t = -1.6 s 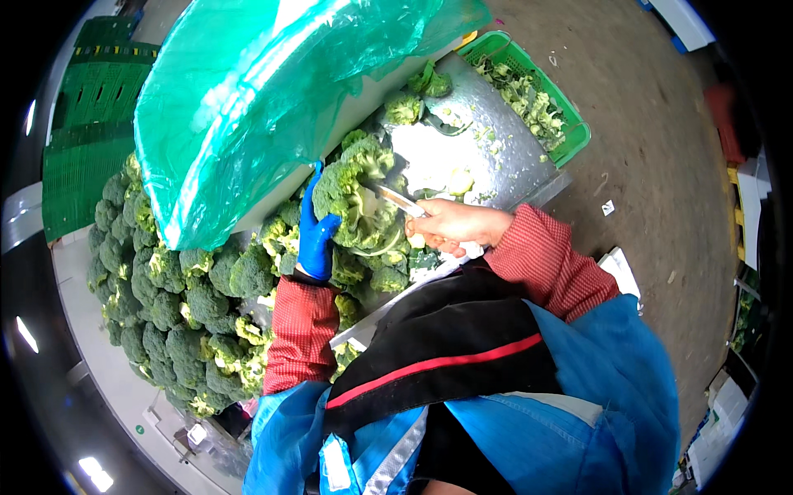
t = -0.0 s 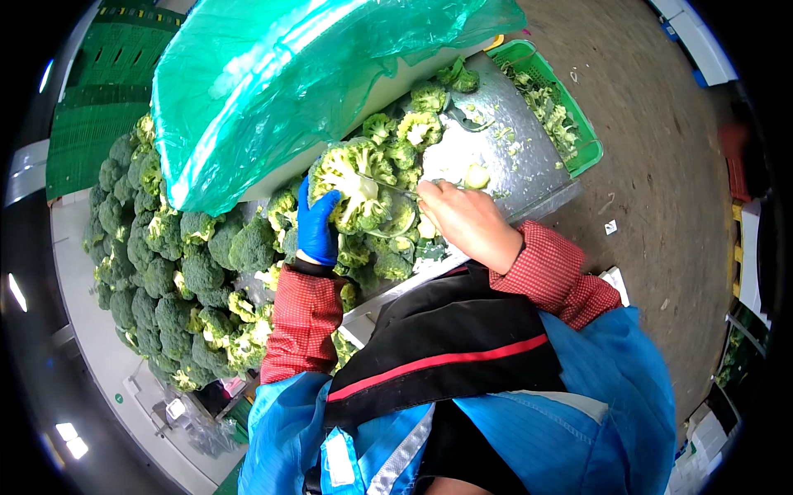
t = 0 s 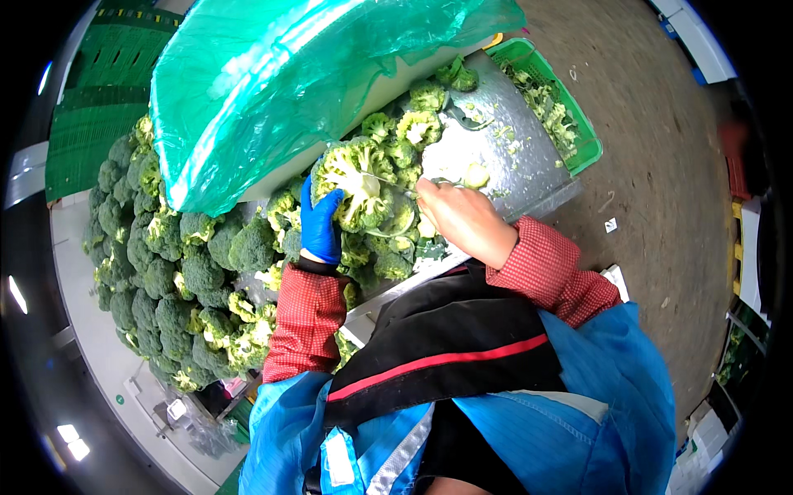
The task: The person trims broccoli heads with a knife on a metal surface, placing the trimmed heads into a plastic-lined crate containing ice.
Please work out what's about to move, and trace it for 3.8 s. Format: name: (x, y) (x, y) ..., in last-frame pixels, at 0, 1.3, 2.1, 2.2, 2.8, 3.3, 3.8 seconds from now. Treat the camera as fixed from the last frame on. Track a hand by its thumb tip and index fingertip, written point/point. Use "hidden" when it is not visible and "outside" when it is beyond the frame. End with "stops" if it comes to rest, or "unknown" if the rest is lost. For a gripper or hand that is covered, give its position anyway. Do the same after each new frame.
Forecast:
knife: (394, 187) (439, 166) (494, 133) (486, 137) (469, 144) (494, 125) (535, 138)
broccoli head: (354, 184) (161, 241) hidden hidden hidden hidden hidden
broccoli head: hidden hidden (296, 66) (296, 66) (306, 47) outside (480, 117)
left hand: (335, 194)/(319, 169) (135, 274)/(152, 251) (249, 65)/(245, 42) (281, 87)/(273, 33) (325, 70)/(293, 30) (203, 10)/outside (468, 160)/(444, 69)
right hand: (427, 206)/(433, 195) (447, 197)/(450, 162) (507, 148)/(509, 126) (499, 153)/(499, 134) (482, 157)/(482, 146) (490, 151)/(496, 151) (522, 160)/(523, 160)

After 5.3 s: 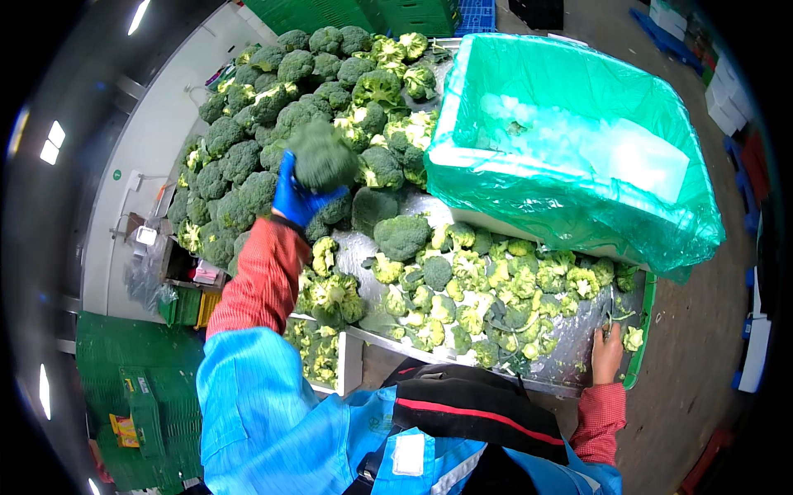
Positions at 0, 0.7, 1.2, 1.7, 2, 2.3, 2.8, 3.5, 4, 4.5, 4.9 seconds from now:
knife: (610, 314) (665, 335) (631, 337) (626, 333) (626, 339) (618, 334) (613, 335) (606, 336) (607, 339) (622, 324) (606, 320)
broccoli head: (519, 163) (519, 163) (519, 163) (536, 164) (531, 174) (545, 130) (665, 286) (610, 325) (609, 327) (615, 337) (442, 268)
left hand: (284, 152)/(315, 148) (558, 118)/(568, 102) (484, 190)/(529, 152) (508, 184)/(541, 154) (513, 182)/(530, 180) (524, 127)/(528, 97) (600, 207)/(609, 200) (588, 310)/(585, 286) (587, 311)/(584, 282) (578, 301)/(586, 297) (398, 215)/(420, 223)
right hand: (597, 333)/(610, 324) (652, 350)/(660, 345) (622, 341)/(625, 335) (617, 343)/(618, 338) (615, 349)/(618, 344) (609, 349)/(614, 349) (587, 316)/(591, 316) (598, 360)/(602, 361) (599, 371)/(604, 362) (607, 344)/(606, 347) (597, 339)/(603, 337)

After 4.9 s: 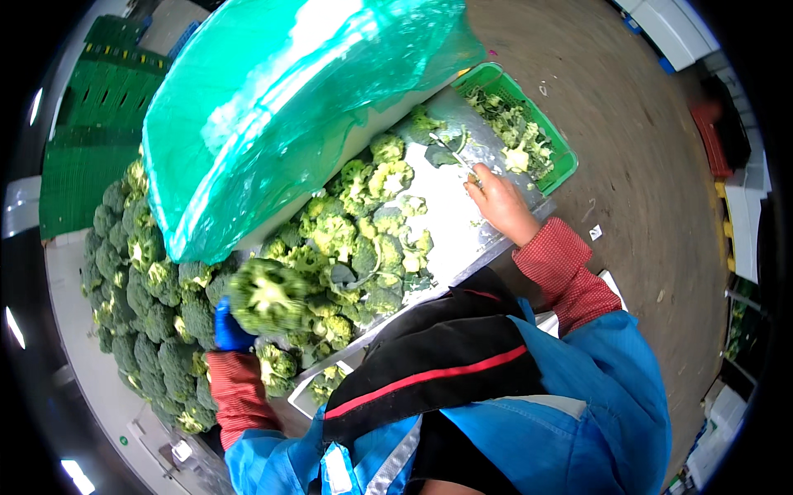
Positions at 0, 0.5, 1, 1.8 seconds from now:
knife: (461, 162) (406, 167) (393, 196) (392, 194)
bunch of broccoli florets and trimmings: (357, 247) (357, 247) (371, 263) (388, 261)
left hand: (223, 293)/(246, 274) (270, 308)/(256, 284) (378, 308)/(297, 292) (403, 292)/(323, 270)
right hand: (471, 186)/(476, 177) (416, 201)/(416, 158) (408, 241)/(404, 181) (401, 241)/(400, 189)

